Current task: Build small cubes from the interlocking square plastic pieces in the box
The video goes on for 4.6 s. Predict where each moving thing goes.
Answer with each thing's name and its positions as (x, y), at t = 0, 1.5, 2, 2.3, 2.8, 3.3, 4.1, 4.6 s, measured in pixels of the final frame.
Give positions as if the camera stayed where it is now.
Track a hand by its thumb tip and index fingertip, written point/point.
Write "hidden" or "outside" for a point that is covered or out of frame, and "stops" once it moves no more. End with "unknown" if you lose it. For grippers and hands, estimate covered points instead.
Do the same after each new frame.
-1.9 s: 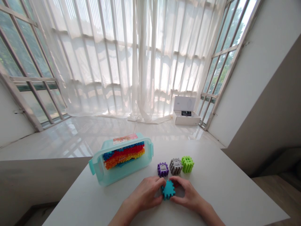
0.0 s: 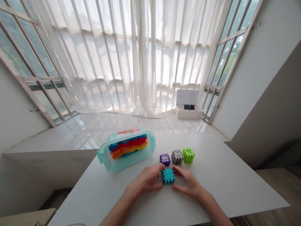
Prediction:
teal solid square piece: hidden (169, 176) (169, 170) (167, 170) (168, 171) (169, 173) stops
left hand: (161, 184)/(165, 173) (160, 183)/(166, 185) (167, 177)/(167, 160) (165, 177)/(165, 162) (166, 176)/(166, 165) (165, 178)/(167, 174) (163, 181)/(166, 177) (162, 181)/(165, 177)
right hand: (175, 188)/(172, 166) (177, 184)/(175, 167) (172, 177)/(172, 163) (170, 177)/(170, 165) (170, 179)/(172, 173) (172, 182)/(173, 171) (171, 184)/(171, 172) (171, 184)/(171, 173)

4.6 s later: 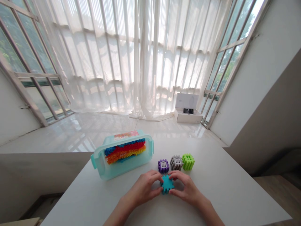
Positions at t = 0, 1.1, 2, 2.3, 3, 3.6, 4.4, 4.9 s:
blue lattice square piece: hidden hidden hidden hidden hidden hidden (182, 193) (189, 187)
left hand: (160, 189)/(164, 185) (163, 195)/(164, 186) (163, 196)/(165, 187) (163, 196)/(165, 187) (163, 195)/(161, 177) (132, 151)/(132, 148) (165, 186)/(168, 186) (148, 169)/(151, 169)
right hand: (170, 193)/(169, 180) (171, 193)/(170, 183) (173, 194)/(169, 181) (172, 194)/(168, 181) (179, 200)/(179, 176) (178, 172)/(175, 171) (177, 196)/(175, 179) (186, 191)/(185, 185)

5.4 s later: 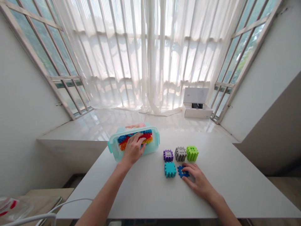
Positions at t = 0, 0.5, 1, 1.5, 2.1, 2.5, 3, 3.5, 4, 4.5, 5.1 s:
blue lattice square piece: hidden hidden (165, 153) (177, 168) (185, 170) (184, 170) (184, 170) (183, 171) (183, 170) (183, 170) hidden
blue lattice square piece: hidden hidden hidden hidden hidden hidden hidden hidden hidden (151, 138) (171, 170)
left hand: (144, 143)/(146, 140) (145, 135)/(147, 134) (156, 153)/(161, 152) (170, 165)/(175, 167) (156, 154)/(158, 148) (156, 155)/(158, 149) (156, 155)/(158, 150) (155, 155)/(158, 151) (149, 145)/(150, 143) (150, 148)/(151, 142) (167, 172)/(165, 177)
right hand: (184, 177)/(182, 172) (187, 175)/(184, 170) (188, 172)/(184, 163) (176, 179)/(177, 168) (188, 177)/(185, 169) (186, 178)/(183, 169) (185, 178)/(183, 169) (186, 178)/(183, 170) (192, 175)/(189, 170) (194, 175)/(192, 172) (174, 182)/(174, 172)

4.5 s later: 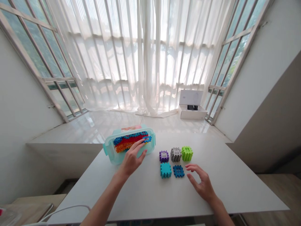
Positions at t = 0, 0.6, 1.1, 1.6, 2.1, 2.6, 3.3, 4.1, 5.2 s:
blue lattice square piece: (147, 139) (166, 170) (174, 167) (179, 171) stops
blue lattice square piece: hidden hidden hidden hidden hidden hidden hidden (143, 151) (183, 165)
left hand: (146, 150)/(147, 143) (163, 172)/(161, 177) (165, 161)/(164, 159) (150, 153)/(150, 154) (151, 157)/(152, 157) (151, 157)/(152, 157) (138, 146)/(139, 142) (142, 151)/(135, 155) (157, 151)/(156, 150)
right hand: (189, 174)/(186, 172) (169, 181)/(169, 172) (174, 175)/(174, 165) (180, 176)/(179, 169) (179, 176)/(178, 168) (180, 177)/(179, 169) (183, 172)/(182, 169) (186, 168)/(184, 169) (183, 173)/(181, 163)

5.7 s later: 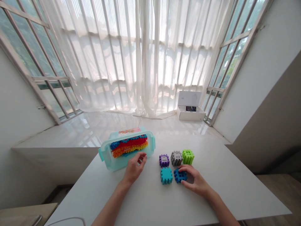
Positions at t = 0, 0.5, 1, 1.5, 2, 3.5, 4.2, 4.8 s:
left hand: (147, 157)/(146, 156) (148, 159)/(148, 158) (149, 160)/(148, 160) (149, 161)/(149, 161) (148, 161)/(149, 161) (148, 161)/(149, 162) (135, 152)/(136, 148) (127, 150)/(123, 141)
right hand: (183, 181)/(179, 172) (182, 183)/(178, 173) (182, 183)/(178, 174) (181, 183)/(179, 174) (181, 183)/(179, 174) (182, 183)/(181, 174) (187, 176)/(186, 176) (187, 176)/(186, 178)

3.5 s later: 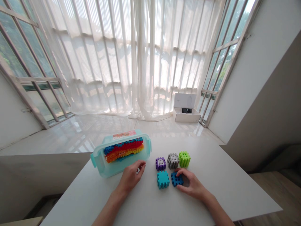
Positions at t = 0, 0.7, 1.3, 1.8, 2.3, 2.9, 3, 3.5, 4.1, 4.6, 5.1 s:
blue lattice square piece: hidden hidden (109, 150) (127, 151) (145, 159) (156, 172) (157, 173) (183, 171) (180, 177) (178, 177) (178, 177)
left hand: (145, 166)/(145, 166) (131, 157)/(132, 152) (122, 154)/(118, 145) (127, 155)/(124, 154) (143, 160)/(142, 154) (152, 172)/(155, 165) (153, 173)/(156, 166) (147, 163)/(148, 160) (145, 160)/(144, 160) stops
right hand: (179, 186)/(178, 178) (184, 179)/(183, 179) (184, 179)/(183, 181) (184, 178)/(183, 180) (185, 177)/(184, 180) (156, 180)/(153, 169) (156, 181)/(154, 170) (183, 177)/(181, 170) (183, 183)/(180, 175) (179, 184)/(176, 176) (179, 185)/(176, 175)

